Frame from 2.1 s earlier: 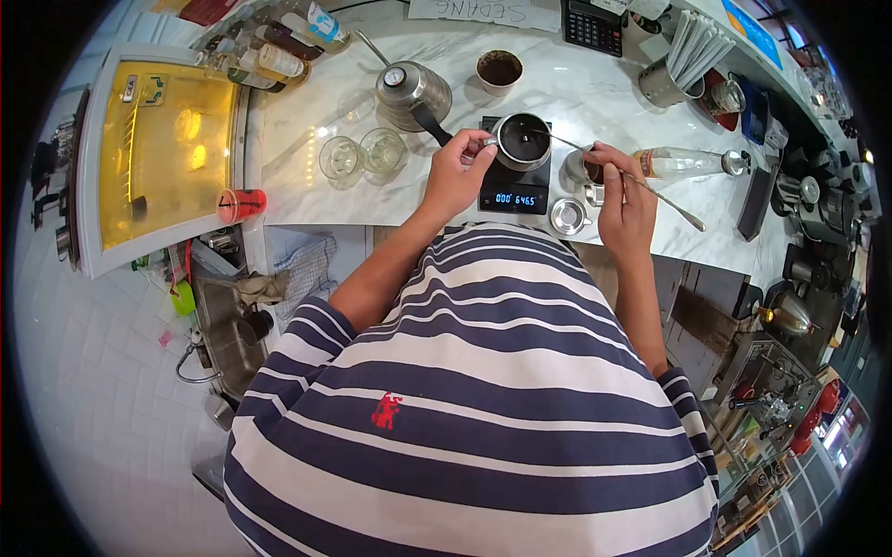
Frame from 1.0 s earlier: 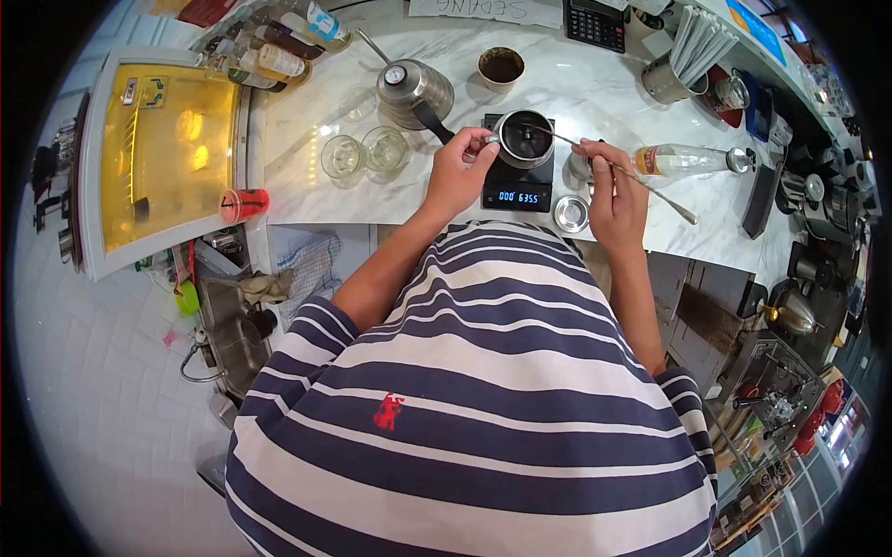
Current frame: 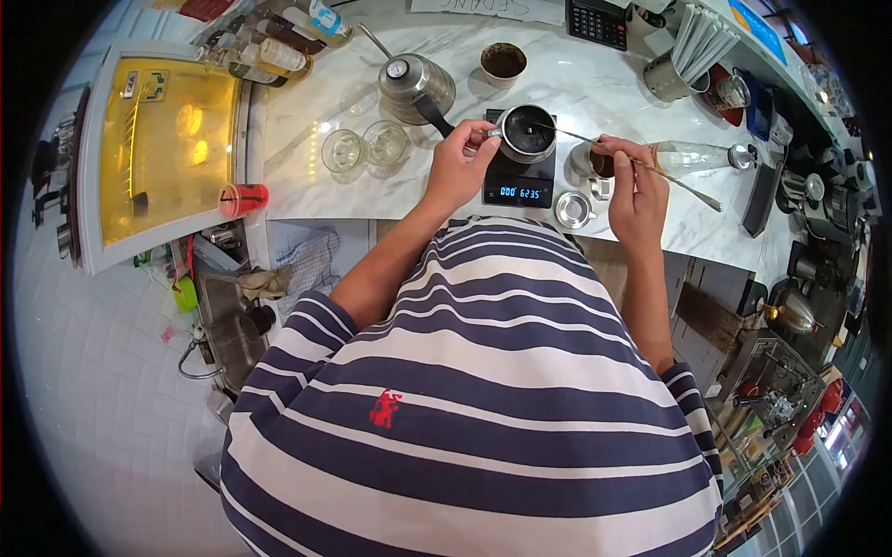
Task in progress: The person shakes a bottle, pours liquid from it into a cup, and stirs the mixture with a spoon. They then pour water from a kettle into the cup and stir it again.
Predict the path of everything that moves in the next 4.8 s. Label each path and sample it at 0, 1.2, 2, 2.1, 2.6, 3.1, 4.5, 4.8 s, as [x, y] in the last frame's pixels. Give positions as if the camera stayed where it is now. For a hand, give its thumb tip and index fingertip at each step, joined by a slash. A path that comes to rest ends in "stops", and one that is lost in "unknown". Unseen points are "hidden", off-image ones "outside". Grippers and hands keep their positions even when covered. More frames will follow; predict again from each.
long metal bar spoon: [627, 157] [622, 166] [618, 163] [620, 160] [611, 172] [606, 174] [614, 167] [610, 161]
right hand: [618, 152]/[604, 147] [612, 159]/[601, 151] [607, 155]/[597, 147] [609, 154]/[599, 145] [601, 167]/[591, 157] [589, 166]/[582, 155] [607, 163]/[596, 154] [601, 156]/[590, 147]

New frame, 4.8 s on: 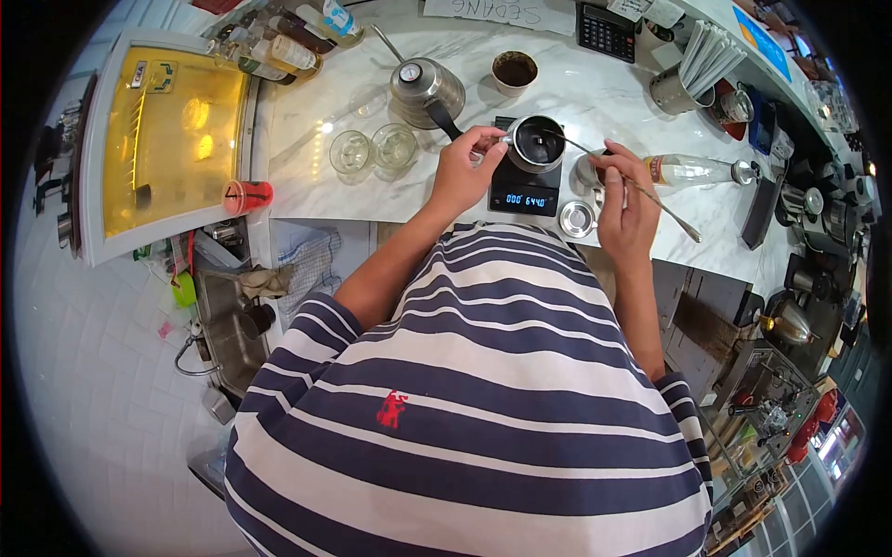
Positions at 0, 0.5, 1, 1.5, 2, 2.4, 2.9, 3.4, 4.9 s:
left hand: [503, 147]/[501, 137] [502, 145]/[500, 135] [503, 139]/[505, 132] [505, 125]/[504, 117] [507, 132]/[506, 115] [505, 139]/[502, 115] [507, 140]/[508, 115] [505, 145]/[505, 112] [505, 139]/[505, 119]

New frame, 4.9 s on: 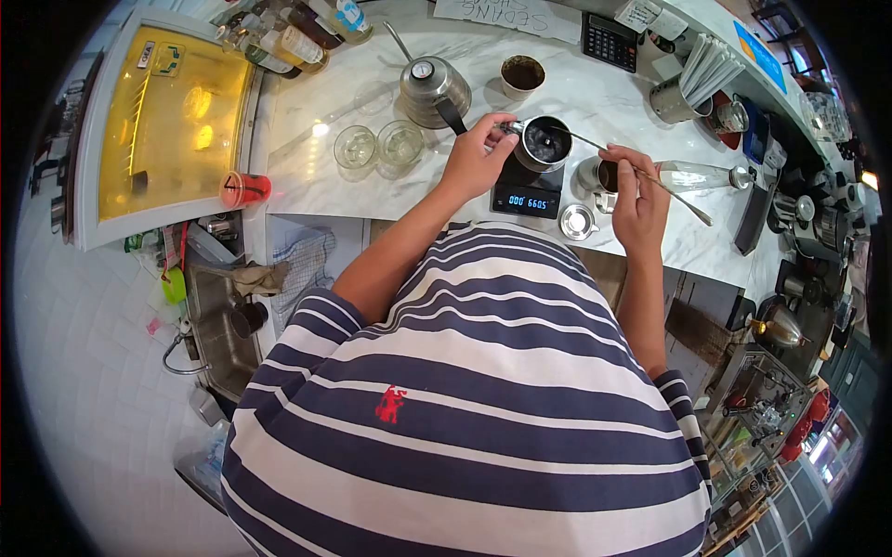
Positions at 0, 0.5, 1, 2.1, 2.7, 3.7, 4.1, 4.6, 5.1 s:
long metal bar spoon: [627, 164] [629, 167] [632, 172] [629, 167] [629, 175] [644, 178] [648, 163] [645, 135] [657, 120]
paper cup of coffee grounds: [521, 77] [521, 77] [521, 77] [521, 77] [521, 77] [521, 77] [521, 77] [524, 76] [520, 54]
left hand: [514, 140]/[514, 121] [513, 141]/[511, 130] [513, 142]/[510, 130] [513, 149]/[507, 140] [510, 148]/[507, 138] [490, 134]/[488, 124] [504, 87]/[502, 72] [529, 97]/[527, 52] [544, 85]/[504, 12]
right hand: [624, 162]/[610, 152] [623, 166]/[610, 157] [626, 170]/[616, 160] [622, 163]/[611, 151] [625, 172]/[614, 160] [650, 180]/[634, 167] [683, 174]/[664, 165] [698, 155]/[677, 144] [715, 151]/[689, 133]

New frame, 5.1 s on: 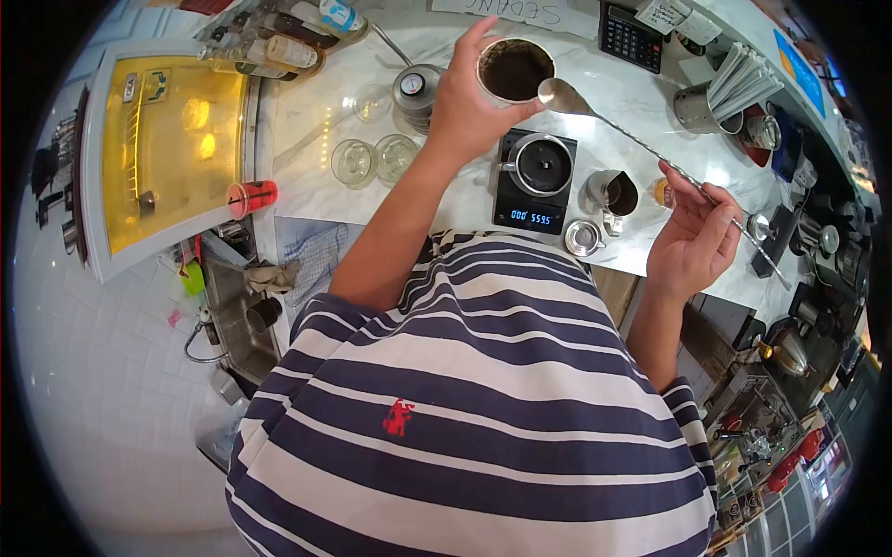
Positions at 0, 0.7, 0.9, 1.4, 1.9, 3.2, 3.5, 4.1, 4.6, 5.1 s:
long metal bar spoon: [669, 164] [617, 299] [609, 326] [655, 363] [675, 350] [670, 225] [691, 205] [649, 180] [681, 202] [679, 262]
paper cup of coffee grounds: [514, 72] [477, 235] [473, 259] [517, 305] [554, 315] [559, 234] [524, 218] [482, 219] [493, 217] [528, 222]
left hand: [542, 109]/[493, 23] [518, 255]/[398, 192] [514, 273]/[396, 223] [551, 302]/[436, 290] [582, 309]/[490, 305] [577, 248]/[520, 195] [547, 235]/[475, 182] [517, 228]/[429, 190] [522, 231]/[441, 187] [554, 240]/[475, 187]
right hand: [731, 211]/[705, 184] [676, 345]/[652, 304] [659, 370]/[638, 331] [697, 395]/[677, 364] [717, 373]/[695, 348] [728, 224]/[702, 222] [740, 210]/[718, 206] [658, 179]/[632, 174] [724, 217]/[699, 198] [703, 267]/[674, 247]

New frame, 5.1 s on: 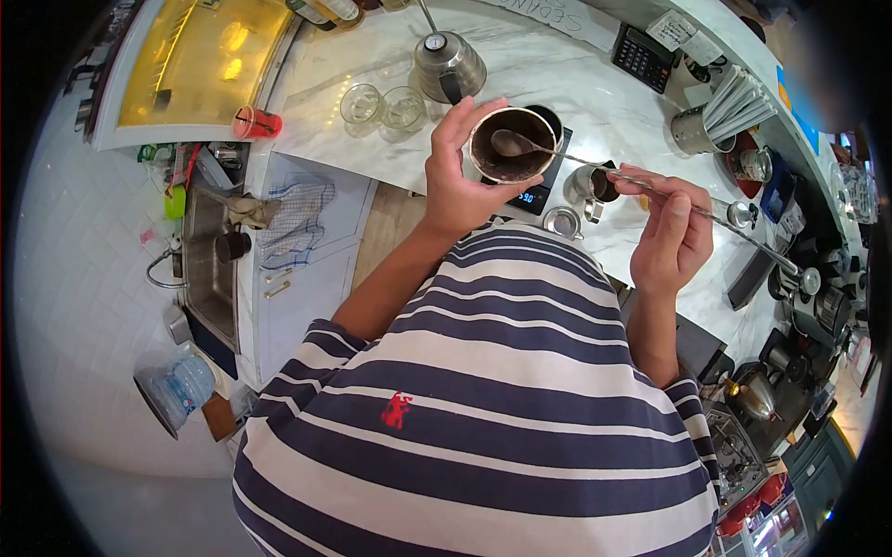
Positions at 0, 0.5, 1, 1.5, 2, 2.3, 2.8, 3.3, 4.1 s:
long metal bar spoon: [655, 191] [645, 187] [648, 190] [646, 186] [640, 180] [640, 174] [637, 165] [664, 161] [645, 152]
paper cup of coffee grounds: [511, 146] [514, 149] [520, 148] [522, 147] [521, 144] [524, 144] [527, 144] [478, 127] [447, 145]
left hand: [534, 181]/[469, 96] [538, 183]/[470, 100] [544, 184]/[478, 98] [542, 181]/[480, 96] [541, 177]/[480, 97] [542, 176]/[485, 94] [548, 177]/[486, 92] [510, 149]/[419, 91] [472, 157]/[419, 119]
right hand: [680, 195]/[651, 178] [663, 187]/[632, 171] [664, 188]/[629, 175] [659, 184]/[626, 173] [659, 179]/[628, 170] [662, 171]/[633, 164] [677, 171]/[652, 164] [695, 169]/[674, 160] [666, 155]/[645, 147]

